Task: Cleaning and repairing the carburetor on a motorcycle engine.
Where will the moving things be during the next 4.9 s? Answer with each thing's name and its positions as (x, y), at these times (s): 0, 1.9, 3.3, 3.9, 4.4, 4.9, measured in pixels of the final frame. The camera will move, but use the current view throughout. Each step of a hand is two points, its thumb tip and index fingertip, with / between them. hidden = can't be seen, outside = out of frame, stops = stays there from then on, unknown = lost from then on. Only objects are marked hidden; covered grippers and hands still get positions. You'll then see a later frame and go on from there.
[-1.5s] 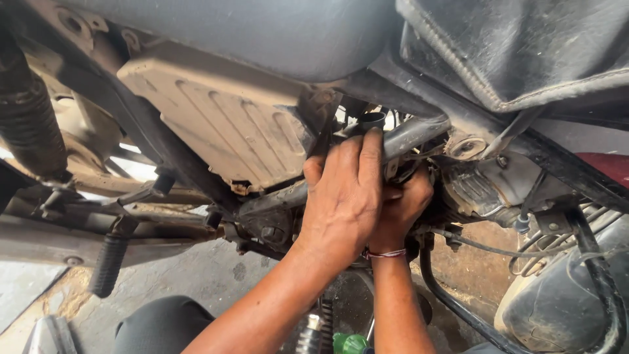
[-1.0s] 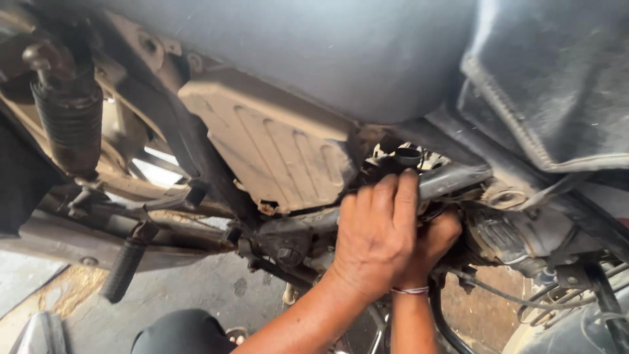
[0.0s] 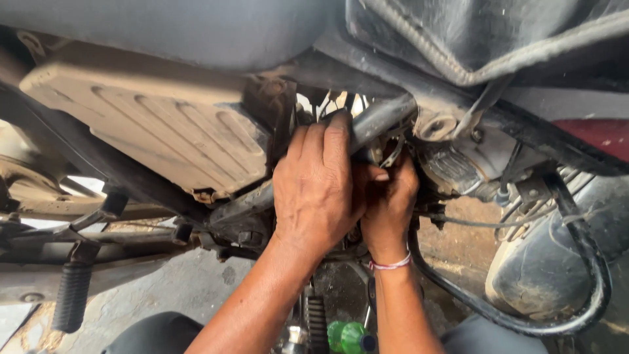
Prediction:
metal carburetor with blue cup: (364, 152) (350, 166) (361, 171) (352, 174) (349, 165) (351, 167)
left hand: (375, 169)/(341, 116) outside/(408, 331) (350, 184)/(343, 170) (361, 191)/(332, 165) (355, 174)/(342, 161) (353, 176)/(344, 166)
right hand: (373, 167)/(373, 144) (346, 184)/(374, 135) (393, 188)/(422, 152) (410, 153)/(401, 135) (401, 137)/(401, 123) (409, 136)/(414, 135)

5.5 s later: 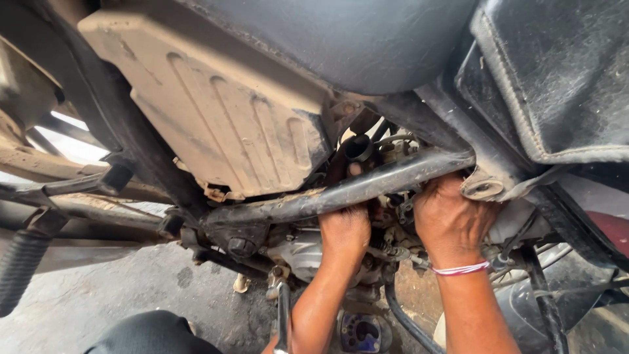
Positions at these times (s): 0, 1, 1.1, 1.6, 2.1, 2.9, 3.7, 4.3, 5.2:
metal carburetor with blue cup: (374, 180) (370, 179) (368, 175) (383, 156) hidden hidden (389, 165) (378, 185) (403, 201)
left hand: (361, 171)/(366, 171) (356, 168)/(360, 157) (359, 172)/(358, 160) (366, 181)/(370, 169) (367, 178)/(374, 179) (364, 174)/(371, 177) (364, 171)/(378, 173) (358, 178)/(363, 165) (373, 185)/(368, 185)
right hand: (438, 162)/(449, 152) (399, 255)/(411, 229) (369, 271)/(383, 226) (381, 102)/(324, 94) (334, 102)/(299, 95) (316, 120)/(335, 120) (346, 261)/(348, 233) (434, 184)/(435, 167) (435, 203)/(445, 181)

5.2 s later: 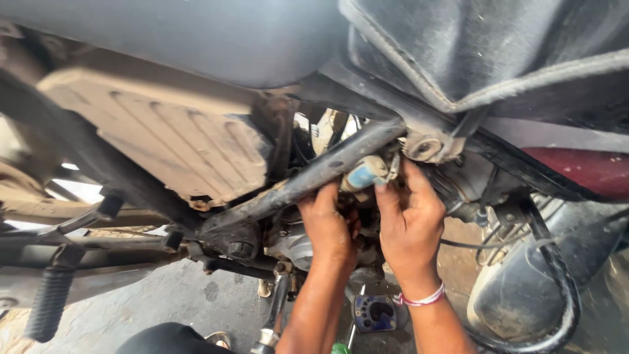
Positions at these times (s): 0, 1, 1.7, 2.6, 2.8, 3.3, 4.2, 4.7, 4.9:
metal carburetor with blue cup: (359, 182) (353, 195) (356, 197) (360, 190) (364, 187) (370, 186) (349, 189) (344, 180) (342, 178)
left hand: (331, 173)/(331, 175) (326, 192)/(335, 191) (326, 187)/(334, 194) (339, 188)/(325, 182) (380, 196)/(332, 172) (394, 203)/(351, 170) (366, 206)/(331, 186) (357, 197)/(324, 177) (352, 192)/(328, 180)
right hand: (380, 176)/(388, 155) (371, 186)/(377, 173) (373, 191)/(379, 179) (381, 170)/(377, 167) (399, 176)/(387, 164) (403, 180)/(393, 163) (376, 178)/(378, 166) (393, 164)/(388, 147) (379, 163)/(384, 132)

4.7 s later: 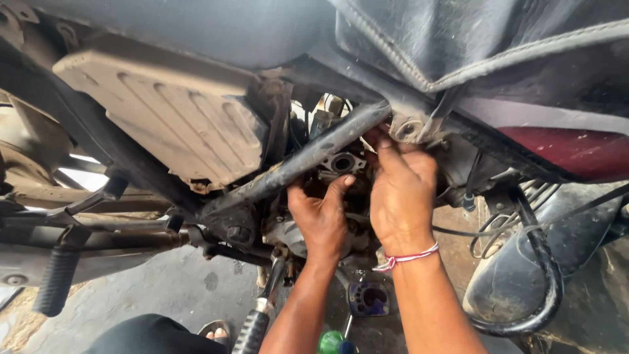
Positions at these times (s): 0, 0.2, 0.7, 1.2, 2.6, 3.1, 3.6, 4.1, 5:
metal carburetor with blue cup: (339, 157) (337, 155) (329, 144) (331, 142) (332, 147) (330, 145) (330, 143) (325, 153) (329, 147)
left hand: (351, 174)/(320, 156) (347, 170)/(324, 159) (332, 161)/(321, 154) (336, 174)/(329, 160) (333, 182)/(322, 149) (326, 170)/(318, 154) (326, 165)/(321, 154) (330, 172)/(319, 160) (327, 168)/(304, 142)
right hand: (385, 140)/(381, 123) (371, 138)/(376, 108) (371, 138)/(375, 123) (371, 140)/(379, 122) (370, 137)/(369, 122) (344, 164)/(355, 154) (315, 156)/(342, 150) (314, 161)/(334, 148) (320, 159)/(343, 147)

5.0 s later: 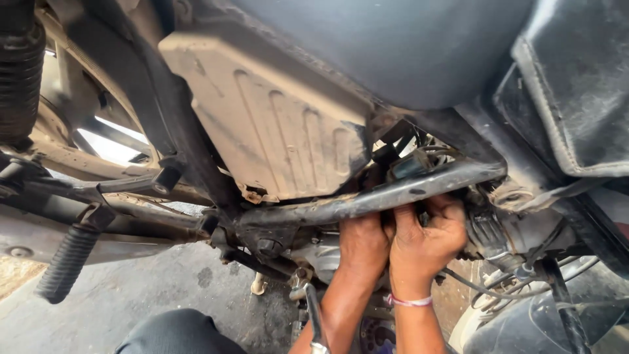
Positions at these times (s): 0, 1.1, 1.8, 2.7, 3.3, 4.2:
metal carburetor with blue cup: (405, 183) (411, 178) (453, 187) (421, 175) (419, 180) (431, 178)
left hand: (392, 203)/(377, 170) (384, 219)/(381, 198) (403, 219)/(407, 201) (407, 283)/(406, 260) (388, 210)/(398, 202) (400, 200)/(406, 213)
right hand: (396, 195)/(420, 187) (395, 192)/(412, 172) (413, 192)/(453, 171) (414, 191)/(447, 171) (418, 190)/(450, 172) (506, 245)/(510, 235)

